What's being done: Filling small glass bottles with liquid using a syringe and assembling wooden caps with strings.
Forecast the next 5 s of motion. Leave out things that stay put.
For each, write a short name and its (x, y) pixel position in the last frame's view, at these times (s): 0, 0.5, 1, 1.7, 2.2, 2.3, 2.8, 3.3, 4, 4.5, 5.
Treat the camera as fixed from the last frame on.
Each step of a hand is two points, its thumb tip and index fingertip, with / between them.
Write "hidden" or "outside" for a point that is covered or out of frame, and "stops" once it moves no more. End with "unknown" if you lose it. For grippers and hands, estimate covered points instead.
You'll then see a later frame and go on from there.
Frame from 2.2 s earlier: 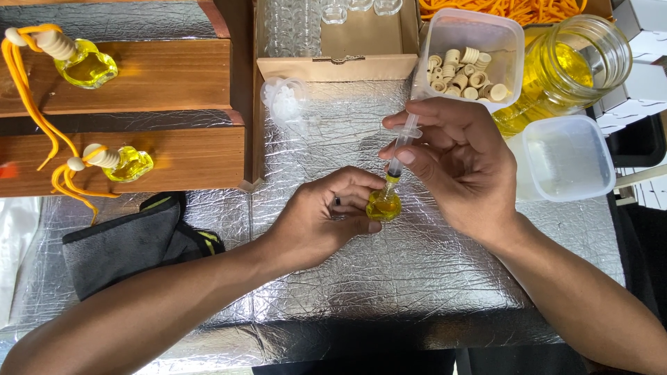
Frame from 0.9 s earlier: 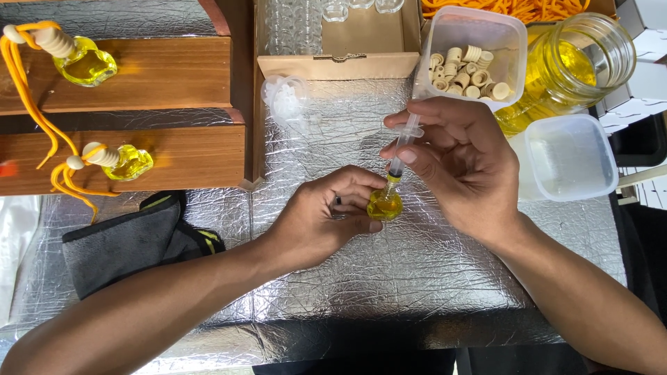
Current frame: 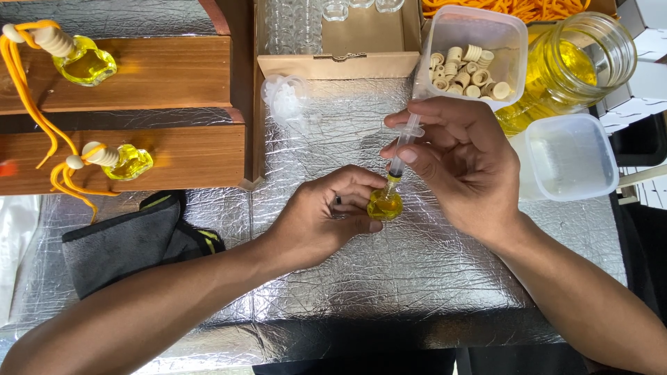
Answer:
right hand: (404, 153)/(417, 112) (403, 154)/(416, 112) (404, 153)/(417, 113) (404, 152)/(416, 114) (404, 153)/(415, 116) (404, 153)/(416, 116) (404, 154)/(414, 118) (406, 152)/(417, 115) (405, 148)/(416, 109) (402, 140)/(402, 110) (400, 140)/(397, 121)

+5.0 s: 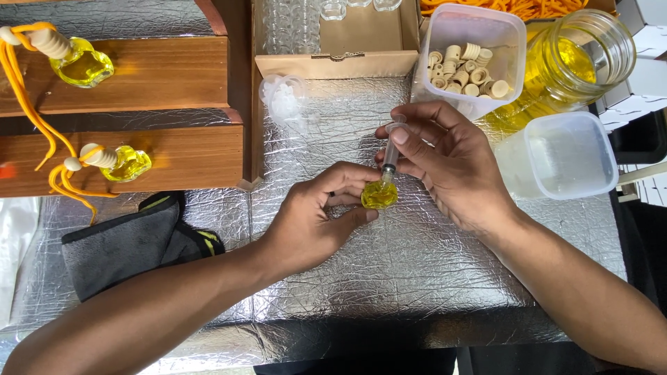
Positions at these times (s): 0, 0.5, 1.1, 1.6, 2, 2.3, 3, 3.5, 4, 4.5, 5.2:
clear plastic syringe: (393, 147) (393, 148) (404, 143) outside (633, 27) (623, 32) (649, 25) (632, 55) (567, 160) hidden hidden
small glass bottle of yellow liquid: (379, 194) (378, 193) (379, 194) (381, 195) (381, 196) (379, 194) (377, 192) (379, 191) (382, 190) (381, 189) (370, 183)
right hand: (398, 138)/(395, 119) (398, 138)/(394, 118) (413, 133)/(405, 112) outside outside (633, 1)/outside outside (653, 22)/outside (566, 155)/(578, 130) (560, 142)/(575, 120) (385, 203)/(380, 180)

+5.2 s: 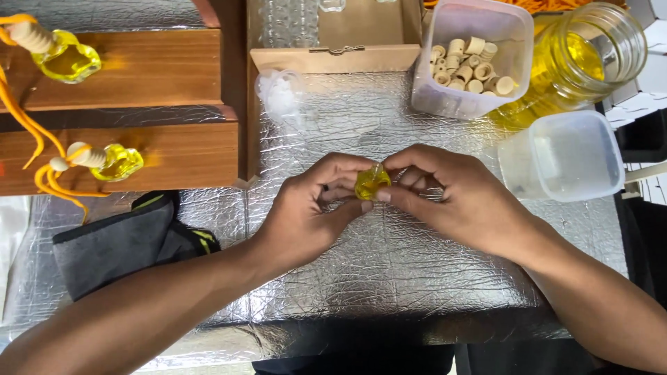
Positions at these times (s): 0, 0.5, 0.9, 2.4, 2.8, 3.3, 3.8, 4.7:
small glass bottle of yellow liquid: (372, 183) (365, 172) (365, 170) (354, 168) (359, 167) (359, 168) (356, 166) (366, 168)
small translucent plastic stopper: hidden hidden hidden hidden (376, 129) (363, 154) (358, 152) (361, 157)
left hand: (371, 209)/(373, 173) (361, 200)/(361, 157) (354, 184)/(350, 161) (341, 180)/(345, 162) (348, 181)/(351, 167) (352, 177)/(352, 167) (352, 177)/(348, 172) (354, 183)/(351, 173)
right hand: (387, 203)/(382, 180) (383, 184)/(378, 163) (379, 181)/(374, 161) (324, 108)/(324, 117) (387, 142)/(375, 131) (380, 176)/(367, 159) (373, 182)/(362, 157) (373, 184)/(364, 148)

